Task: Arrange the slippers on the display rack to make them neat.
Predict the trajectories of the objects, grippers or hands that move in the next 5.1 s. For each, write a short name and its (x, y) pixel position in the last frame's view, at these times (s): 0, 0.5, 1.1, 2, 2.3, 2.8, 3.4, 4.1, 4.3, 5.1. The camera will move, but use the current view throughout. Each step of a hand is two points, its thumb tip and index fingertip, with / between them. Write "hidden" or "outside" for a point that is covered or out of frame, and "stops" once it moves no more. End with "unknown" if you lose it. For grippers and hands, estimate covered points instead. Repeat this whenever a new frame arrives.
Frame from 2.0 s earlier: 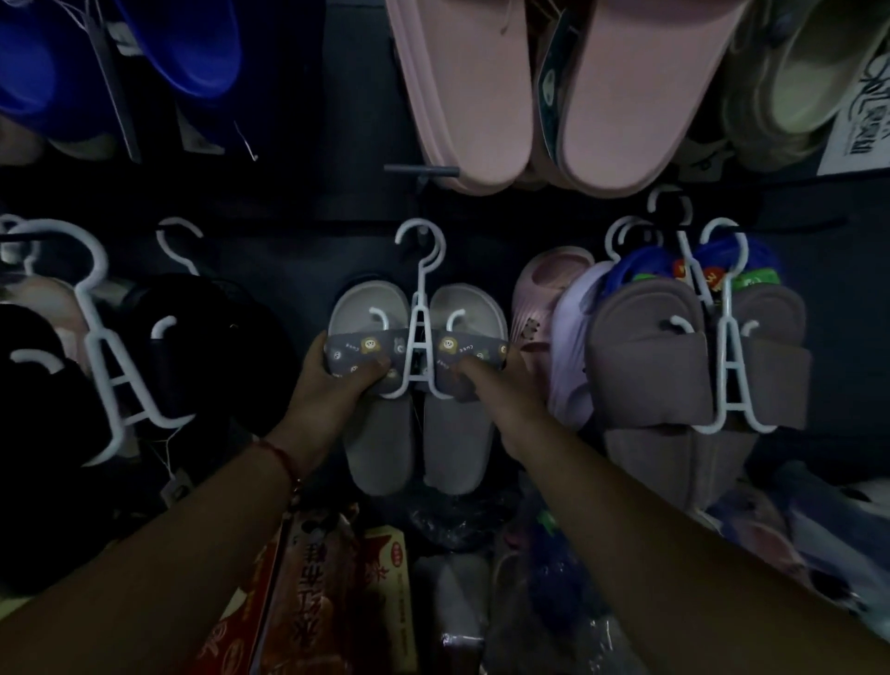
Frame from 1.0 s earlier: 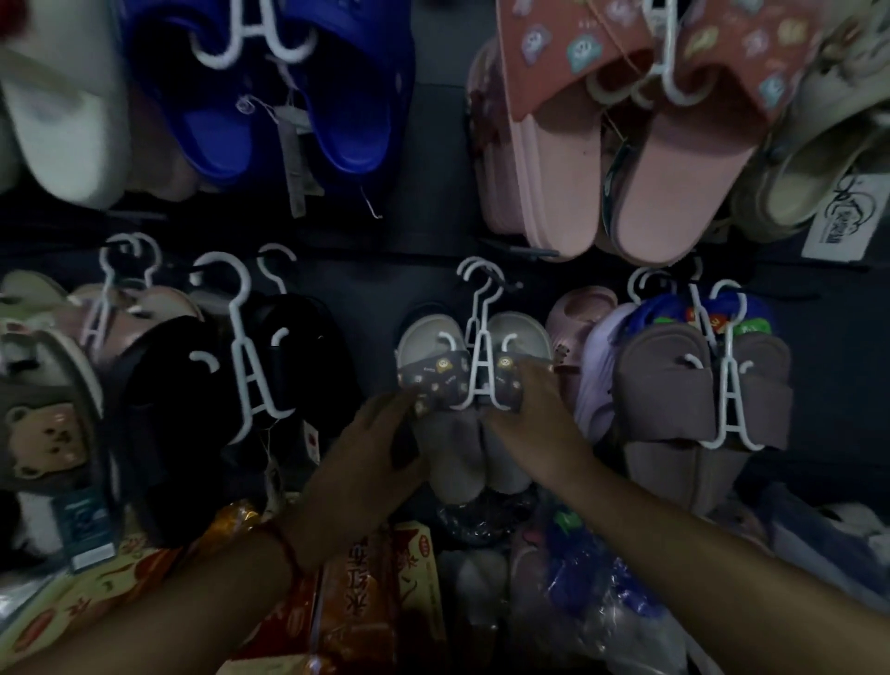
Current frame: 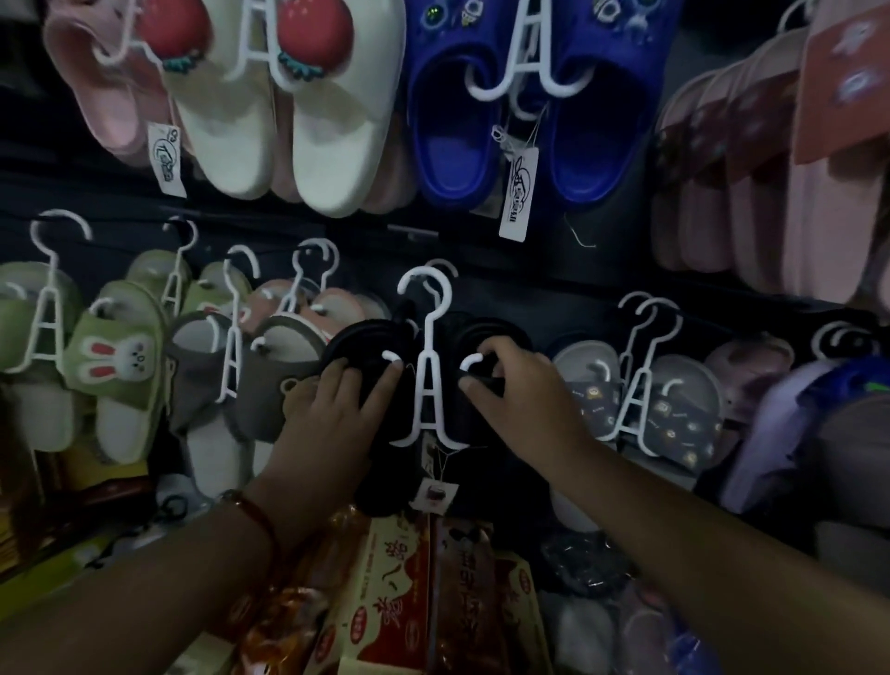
black slippers on hanger: (428, 411) (426, 397) (430, 382) (438, 380) (433, 377) (430, 369) stops
left hand: (348, 473)/(379, 367) (359, 403)/(400, 332) (396, 407)/(404, 332) (416, 379)/(380, 335) (413, 379)/(374, 340) (444, 403)/(396, 299) unknown
right hand: (464, 376)/(478, 352) (451, 361)/(473, 352) (454, 350)/(476, 344) (465, 373)/(499, 374) (468, 381)/(503, 381) (557, 382)/(577, 299) unknown

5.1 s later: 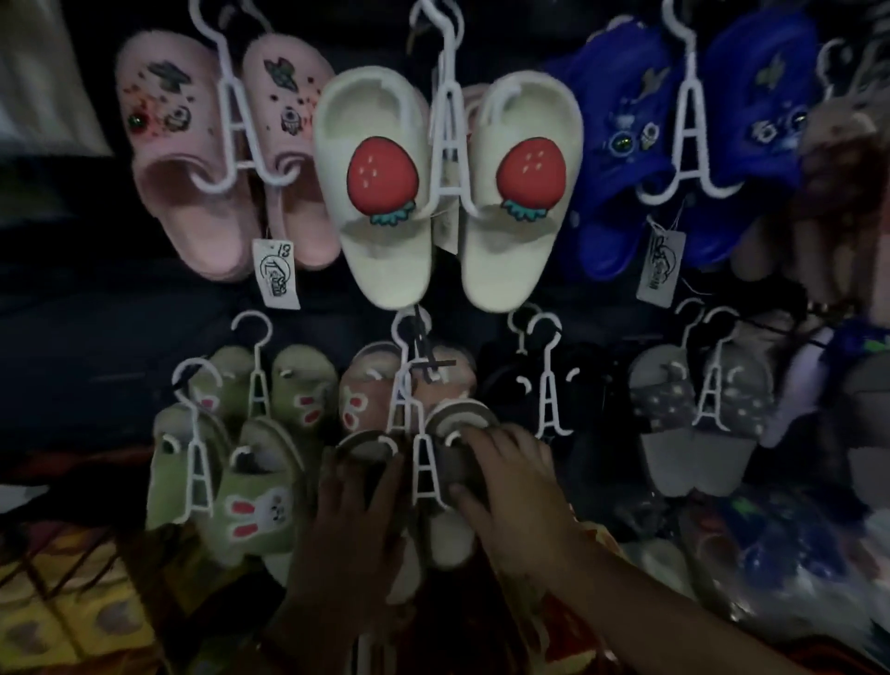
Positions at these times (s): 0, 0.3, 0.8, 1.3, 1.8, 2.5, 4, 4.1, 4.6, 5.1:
dark gray bear slippers on hanger: (421, 498) (415, 502) (412, 485) (417, 483) (418, 479) (419, 475) (427, 477) stops
green rabbit slippers on hanger: (222, 490) (222, 490) (222, 490) (222, 490) (222, 490) (222, 490) (240, 497) (239, 491) (262, 446) (265, 448)
left hand: (403, 567)/(395, 472) (388, 552)/(393, 451) (389, 484)/(399, 418) (406, 466)/(401, 421) (397, 460)/(345, 425) (403, 457)/(325, 428) (172, 541)/(199, 438) (170, 531)/(206, 426) (214, 452)/(233, 385) (239, 415)/(157, 401)
right hand: (455, 483)/(459, 428) (439, 472)/(441, 421) (435, 430)/(440, 405) (437, 431)/(444, 395) (451, 446)/(496, 419) (450, 445)/(489, 422) (241, 466)/(257, 424) (245, 454)/(263, 419) (270, 412)/(290, 380) (266, 398)/(322, 350)

